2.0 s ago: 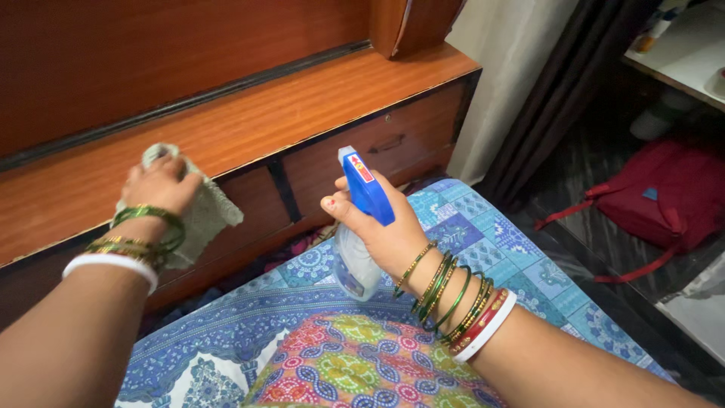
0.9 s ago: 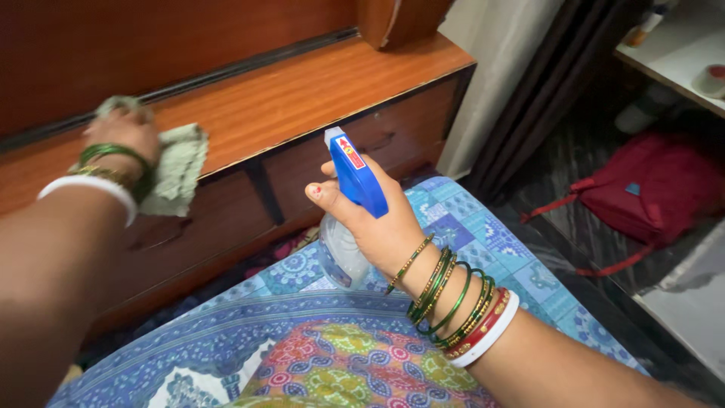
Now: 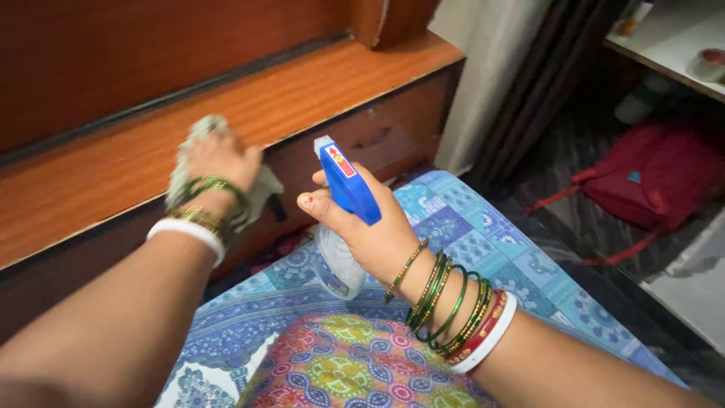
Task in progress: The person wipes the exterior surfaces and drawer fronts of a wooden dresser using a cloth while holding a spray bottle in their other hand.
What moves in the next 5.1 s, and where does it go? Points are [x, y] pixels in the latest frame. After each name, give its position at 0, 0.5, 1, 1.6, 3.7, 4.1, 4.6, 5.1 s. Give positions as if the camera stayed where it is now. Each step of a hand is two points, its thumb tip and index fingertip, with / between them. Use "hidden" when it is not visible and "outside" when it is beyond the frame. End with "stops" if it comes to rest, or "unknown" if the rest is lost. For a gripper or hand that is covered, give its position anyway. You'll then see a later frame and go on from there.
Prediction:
pale green cleaning cloth: [204, 153] [325, 133] [359, 108] [252, 144] [294, 162] [338, 132] [394, 99] [386, 134]
clear spray bottle with blue trigger head: [346, 213] [414, 185] [431, 175] [386, 183] [450, 185] [455, 187] [471, 188] [482, 178]
left hand: [254, 150]/[229, 139] [348, 91]/[325, 82] [388, 119]/[391, 77] [290, 168]/[306, 121] [304, 158]/[323, 142] [361, 148]/[380, 123] [416, 115]/[435, 94] [408, 153]/[413, 141]
right hand: [309, 201]/[319, 182] [384, 167]/[389, 152] [404, 159]/[406, 149] [356, 167]/[363, 149] [426, 167]/[428, 155] [434, 168]/[435, 157] [450, 171]/[452, 160] [461, 161]/[464, 151]

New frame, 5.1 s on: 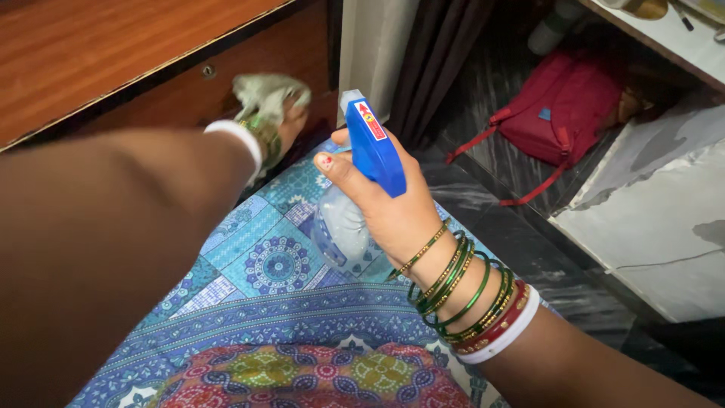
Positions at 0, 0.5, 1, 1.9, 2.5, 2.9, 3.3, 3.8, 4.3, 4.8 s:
pale green cleaning cloth: [267, 95] [145, 169] [182, 131] [242, 148] [214, 150] [218, 158] [252, 139] [298, 109] [264, 132] [280, 120]
clear spray bottle with blue trigger head: [360, 182] [340, 196] [321, 208] [318, 220] [338, 212] [332, 222] [346, 228] [368, 224] [363, 218] [374, 220]
left hand: [300, 119]/[306, 102] [196, 180]/[214, 144] [241, 131]/[252, 87] [247, 106]/[228, 82] [242, 116]/[241, 109] [208, 130]/[195, 111] [272, 165]/[260, 158] [318, 147]/[313, 137] [264, 177]/[267, 158] [296, 162]/[302, 143]
right hand: [324, 164]/[334, 141] [304, 181]/[314, 157] [281, 193]/[293, 164] [271, 206]/[285, 174] [292, 196]/[304, 164] [286, 210]/[298, 177] [303, 213]/[316, 182] [331, 209]/[339, 183] [327, 205]/[336, 176] [338, 205]/[343, 179]

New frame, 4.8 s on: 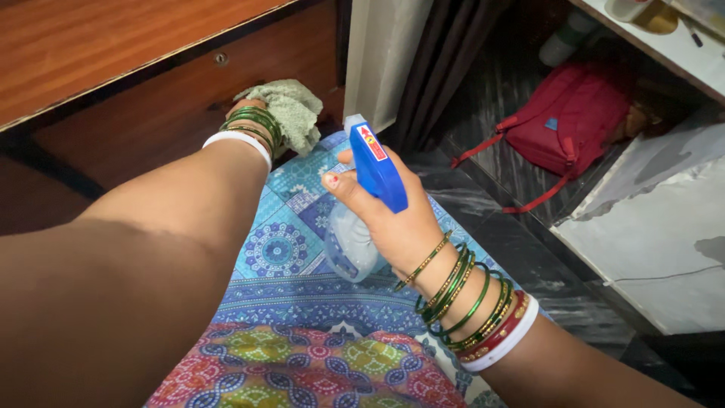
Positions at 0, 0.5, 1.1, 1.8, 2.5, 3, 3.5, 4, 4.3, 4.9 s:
pale green cleaning cloth: [288, 109] [256, 137] [60, 132] [148, 195] [131, 180] [153, 189] [174, 210] [100, 170] [117, 174] [75, 184]
clear spray bottle with blue trigger head: [366, 199] [348, 205] [278, 220] [263, 232] [226, 229] [217, 231] [216, 240] [197, 237] [176, 244] [165, 230]
left hand: [300, 150]/[307, 133] [252, 143]/[250, 126] [34, 136]/outside [112, 187]/[107, 185] [79, 163]/[92, 164] [110, 188]/[122, 191] [149, 190]/[160, 195] [37, 146]/[52, 139] [89, 150]/[99, 147] [21, 157]/[22, 157]
right hand: [332, 182]/[340, 160] [311, 188]/[322, 164] [232, 207]/[248, 176] [213, 220]/[231, 187] [170, 219]/[193, 187] [160, 221]/[186, 188] [158, 231]/[184, 197] [133, 227]/[165, 191] [110, 235]/[145, 199] [94, 213]/[133, 181]

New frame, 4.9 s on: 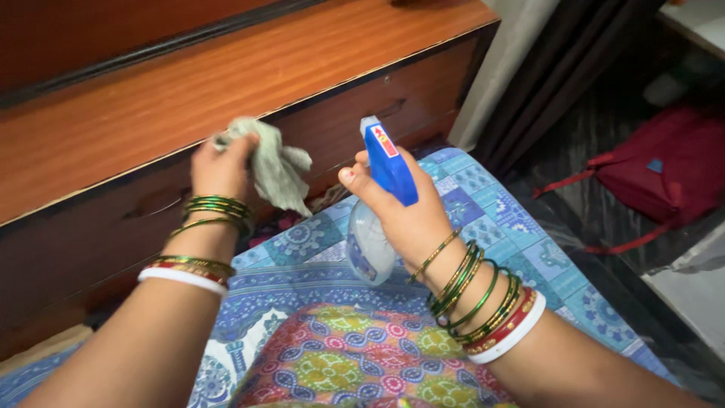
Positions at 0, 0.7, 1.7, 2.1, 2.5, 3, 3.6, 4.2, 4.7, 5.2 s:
pale green cleaning cloth: [272, 163] [149, 142] [205, 121] [187, 107] [184, 113] [106, 179] [161, 134] [213, 121] [265, 97] [244, 114]
clear spray bottle with blue trigger head: [381, 198] [368, 199] [364, 166] [359, 109] [293, 64] [255, 80] [327, 71] [398, 74] [409, 47] [419, 29]
left hand: [249, 139]/[245, 138] [243, 104]/[229, 100] [214, 51]/[211, 35] [243, 101]/[236, 63] [245, 114]/[238, 76] [55, 124]/[19, 117] [193, 93]/[162, 70] [243, 81]/[207, 65] [304, 87]/[289, 70] [253, 54]/[205, 56]
right hand: [349, 178]/[360, 161] [336, 175]/[346, 160] [331, 141]/[340, 135] [307, 84]/[318, 85] [236, 46]/[241, 45] [196, 61]/[222, 74] [275, 60]/[302, 74] [341, 54]/[363, 73] [356, 24]/[365, 39] [370, 11]/[380, 23]

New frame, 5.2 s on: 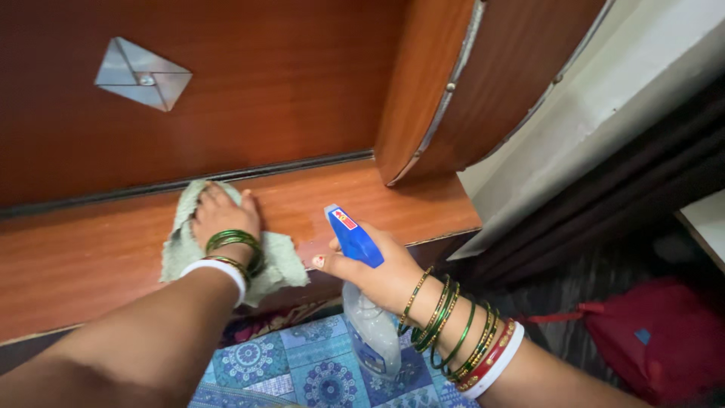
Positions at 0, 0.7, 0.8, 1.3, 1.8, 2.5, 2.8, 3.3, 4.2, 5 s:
pale green cleaning cloth: [221, 244] [324, 197] [323, 194] [324, 212] [248, 233] [48, 296] [106, 262] [207, 234] [18, 294] [130, 292]
clear spray bottle with blue trigger head: [365, 283] [411, 256] [414, 259] [397, 277] [338, 275] [228, 289] [231, 283] [274, 278] [184, 293] [294, 300]
left hand: [245, 192]/[202, 183] [384, 191]/[362, 159] [389, 194]/[370, 157] [381, 237]/[381, 209] [289, 263]/[291, 226] [55, 253]/[14, 237] [153, 220]/[117, 202] [268, 221]/[250, 190] outside [140, 260]/[85, 253]
right hand: [319, 266]/[337, 257] [374, 233]/[384, 230] [380, 235]/[390, 230] [361, 251]/[370, 241] [297, 256]/[310, 244] [174, 273]/[202, 260] [173, 268]/[203, 252] [222, 262]/[241, 246] [126, 279]/[156, 263] [244, 285]/[263, 268]

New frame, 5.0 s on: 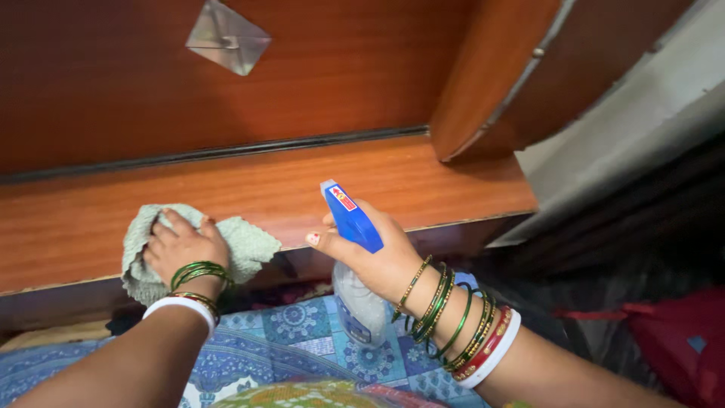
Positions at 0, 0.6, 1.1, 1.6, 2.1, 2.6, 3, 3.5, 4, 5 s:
pale green cleaning cloth: [198, 247] [345, 205] [445, 173] [452, 171] [394, 192] [434, 181] [457, 187] [349, 211] [325, 203] [266, 241]
clear spray bottle with blue trigger head: [357, 261] [477, 265] [547, 278] [558, 277] [529, 260] [528, 256] [534, 261] [478, 283] [445, 330] [454, 400]
left hand: [207, 219]/[161, 209] [414, 210]/[385, 172] [508, 209]/[503, 171] [509, 201]/[497, 158] [441, 220]/[428, 173] [491, 220]/[496, 189] [502, 237]/[513, 212] [374, 190]/[359, 161] [342, 181]/[322, 156] [301, 245]/[314, 212]
right hand: [314, 242]/[328, 229] [441, 239]/[447, 234] [517, 247]/[518, 238] [528, 243]/[529, 232] [503, 228]/[504, 222] [501, 223]/[502, 216] [506, 229]/[506, 221] [450, 255]/[451, 243] [420, 309]/[426, 292] [427, 380]/[434, 356]

